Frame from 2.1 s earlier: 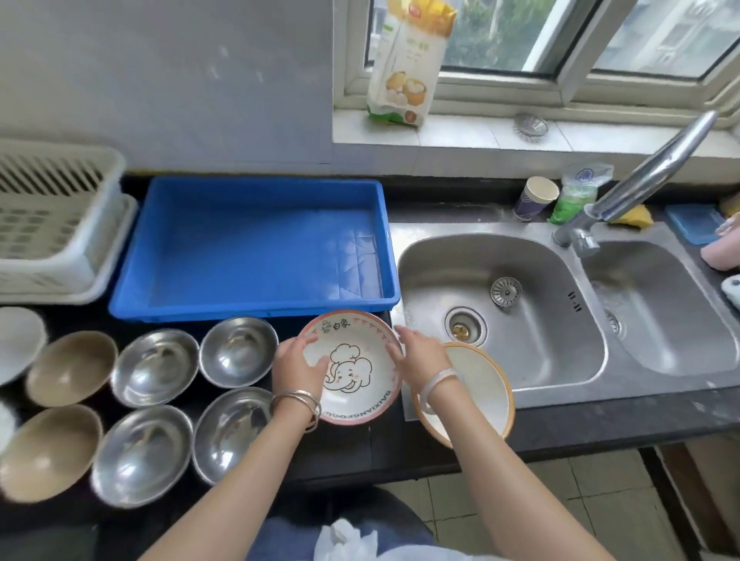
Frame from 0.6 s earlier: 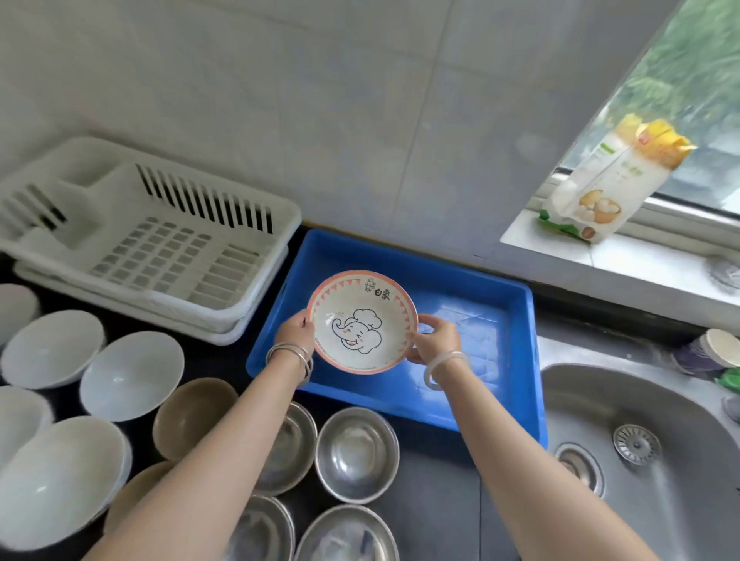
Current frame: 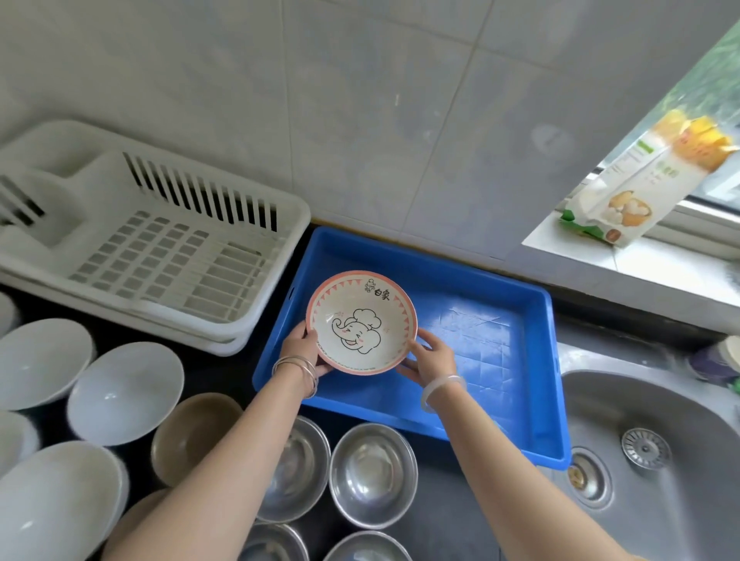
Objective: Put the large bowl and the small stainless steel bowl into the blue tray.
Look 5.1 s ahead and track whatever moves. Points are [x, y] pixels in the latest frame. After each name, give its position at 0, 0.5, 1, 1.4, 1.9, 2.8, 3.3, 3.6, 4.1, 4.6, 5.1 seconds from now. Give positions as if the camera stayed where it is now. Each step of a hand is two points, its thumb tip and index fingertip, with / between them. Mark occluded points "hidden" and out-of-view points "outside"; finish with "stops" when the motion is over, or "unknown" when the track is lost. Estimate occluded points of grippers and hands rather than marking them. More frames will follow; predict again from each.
pink-rimmed elephant bowl: [362, 323] [355, 292] [356, 292] [360, 325] stops
orange-rimmed large bowl: outside outside outside outside outside [523, 467] [389, 307] [361, 282] stops
left hand: [318, 332]/[322, 318] [325, 319]/[322, 306] [332, 330]/[331, 310] [412, 401]/[406, 378] outside [484, 450]/[478, 440] [338, 305]/[339, 300] [314, 279]/[323, 280] [311, 284]/[320, 285] [327, 333]/[322, 322] [331, 541]/[331, 512]
right hand: [406, 340]/[407, 328] [390, 319]/[397, 308] [393, 316]/[390, 309] [489, 398]/[471, 395] outside [592, 494]/[583, 469] [438, 310]/[428, 312] [411, 289]/[399, 287] [403, 286]/[397, 279] [420, 316]/[407, 312] [425, 481]/[419, 473]

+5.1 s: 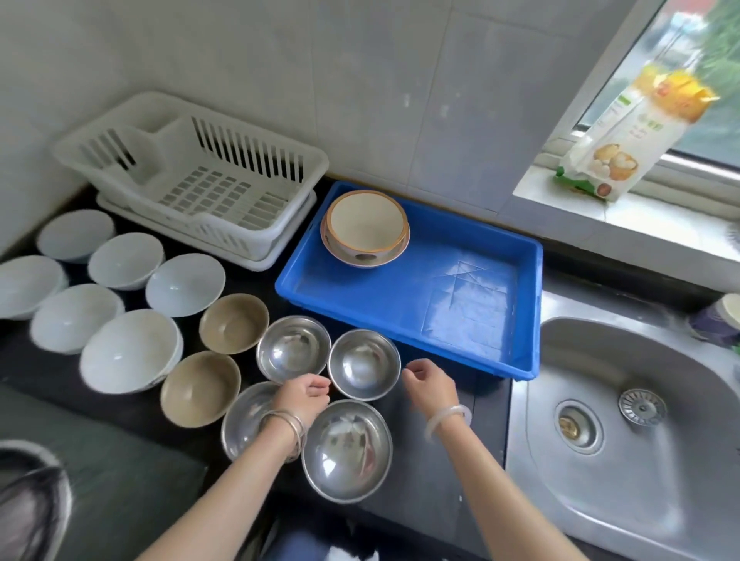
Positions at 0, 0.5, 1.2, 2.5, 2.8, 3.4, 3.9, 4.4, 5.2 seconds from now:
stainless steel bowl: [364, 364] [378, 368] [388, 409] [448, 290] [446, 276] [442, 246] stops
stainless steel bowl: [347, 450] [351, 449] [378, 439] [440, 324] [438, 306] [436, 275] [438, 268] stops
stainless steel bowl: [250, 421] [250, 421] [250, 421] [250, 421] [250, 421] [250, 421] [250, 421] [250, 421] [274, 430]
left hand: [324, 400]/[327, 385] [331, 414]/[340, 404] [351, 386]/[355, 382] [415, 276]/[419, 274] [416, 268]/[417, 265] [421, 261]/[421, 263] [421, 254]/[420, 255] [377, 300]/[373, 292] [252, 384]/[267, 371]
right hand: [405, 373]/[403, 370] [413, 384]/[404, 389] [428, 410]/[421, 415] [475, 293]/[473, 298] [469, 280]/[468, 284] [464, 254]/[464, 259] [468, 253]/[462, 252] [437, 286]/[427, 286] [337, 360]/[334, 355]

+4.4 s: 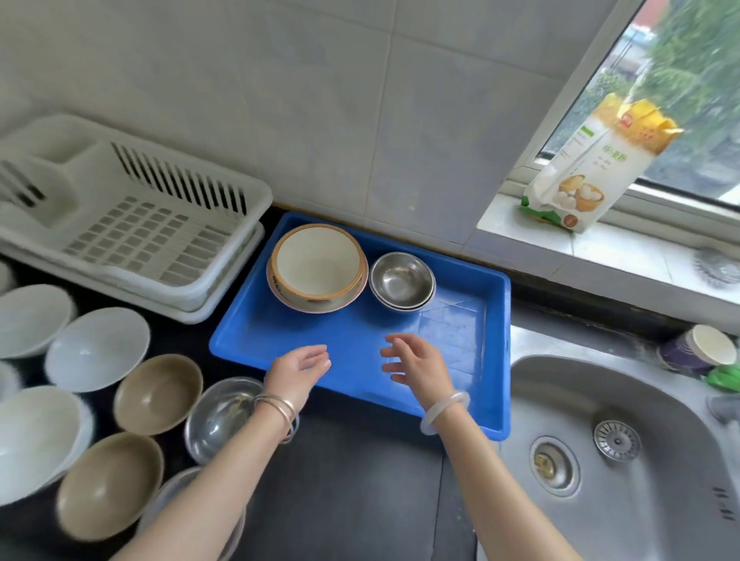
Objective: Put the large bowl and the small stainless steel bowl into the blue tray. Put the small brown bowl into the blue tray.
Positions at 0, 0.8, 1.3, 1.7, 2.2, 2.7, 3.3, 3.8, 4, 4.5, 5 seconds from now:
stainless steel bowl: [225, 419] [246, 425] [283, 434] [277, 453] hidden hidden hidden hidden hidden hidden hidden
stainless steel bowl: [185, 505] [190, 544] [206, 519] [264, 453] [273, 444] [346, 346] [408, 274] stops
left hand: [327, 361]/[324, 347] [176, 474]/[197, 454] [199, 453]/[210, 453] [237, 422]/[240, 419] [237, 434]/[243, 447] [307, 341]/[307, 339] [382, 282]/[375, 270] [386, 288]/[374, 270] [388, 293]/[378, 274] [303, 366]/[303, 350] [104, 522]/[87, 489]
right hand: [395, 341]/[384, 342] [285, 428]/[281, 422] [313, 442]/[316, 422] [323, 416]/[317, 417] [313, 433]/[310, 420] [388, 340]/[382, 341] [444, 277]/[432, 274] [431, 281]/[433, 274] [436, 283]/[429, 277] [378, 342]/[364, 342] [191, 403]/[210, 380]

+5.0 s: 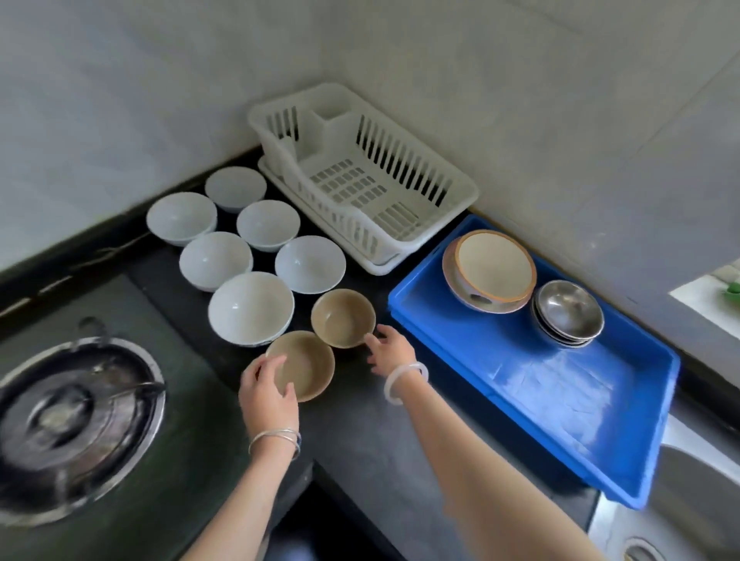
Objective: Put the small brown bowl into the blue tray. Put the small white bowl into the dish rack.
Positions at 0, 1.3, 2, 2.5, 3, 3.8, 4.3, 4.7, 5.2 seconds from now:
small brown bowl: [343, 318] [308, 368] [508, 348] [612, 389] [615, 361] [620, 354] stops
left hand: [289, 390]/[286, 361] [273, 380]/[275, 366] [478, 341]/[482, 331] [586, 379]/[590, 370] [594, 365]/[604, 356] [584, 368]/[574, 355] [420, 331]/[418, 316] [253, 335]/[243, 309] [237, 334]/[210, 312]
right hand: [365, 334]/[375, 324] [335, 368]/[339, 354] [533, 373]/[532, 358] [615, 419]/[617, 406] [615, 388]/[614, 379] [636, 391]/[622, 387] [487, 343]/[467, 348] [341, 287]/[345, 287] [342, 279]/[343, 265]

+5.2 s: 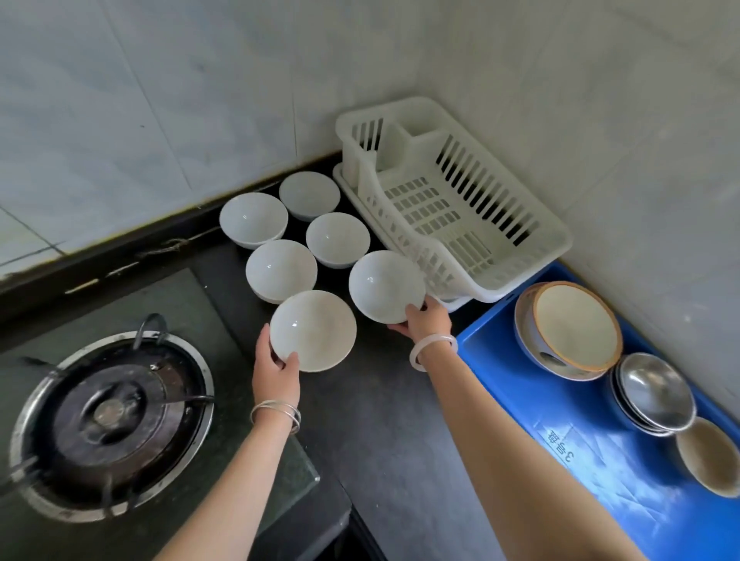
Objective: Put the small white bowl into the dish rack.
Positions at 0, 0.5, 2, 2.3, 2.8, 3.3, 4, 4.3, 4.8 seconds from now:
small white bowl: [387, 287] [317, 320] [407, 191] [435, 163] [431, 176] [434, 176] [435, 169] stops
wide white bowl: [312, 331] [313, 358] [405, 229] [432, 195] [428, 205] [430, 203] stops
left hand: [294, 355]/[270, 326] [268, 335]/[276, 322] [372, 195]/[370, 180] [407, 169]/[407, 158] [407, 179]/[410, 171] [409, 176]/[413, 174] [369, 202]/[366, 190] [301, 272]/[292, 248] [269, 294]/[241, 269]
right hand: [409, 313]/[409, 296] [360, 320]/[354, 323] [440, 203]/[437, 200] [462, 170]/[457, 172] [452, 187]/[449, 190] [460, 178]/[455, 189] [420, 183]/[406, 189] [367, 248]/[373, 245] [362, 255]/[356, 250]

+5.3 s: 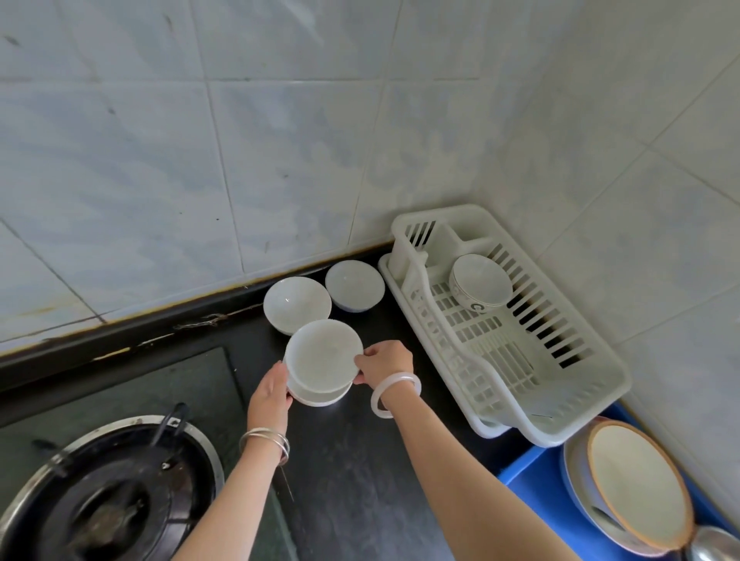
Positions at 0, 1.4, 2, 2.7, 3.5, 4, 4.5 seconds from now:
small white bowl: [324, 355] [495, 305] [542, 349] stops
small white bowl: [318, 394] [481, 343] [521, 381] [517, 381] [529, 380] stops
left hand: [287, 365]/[287, 356] [470, 312]/[470, 287] [517, 351]/[512, 342] [518, 352]/[514, 340] [415, 315]/[413, 298] [286, 323]/[263, 294] [280, 324]/[263, 300]
right hand: [357, 357]/[356, 358] [530, 288]/[515, 314] [563, 321]/[556, 353] [574, 340]/[573, 359] [476, 311]/[461, 320] [373, 297]/[379, 304] [376, 297]/[372, 289]

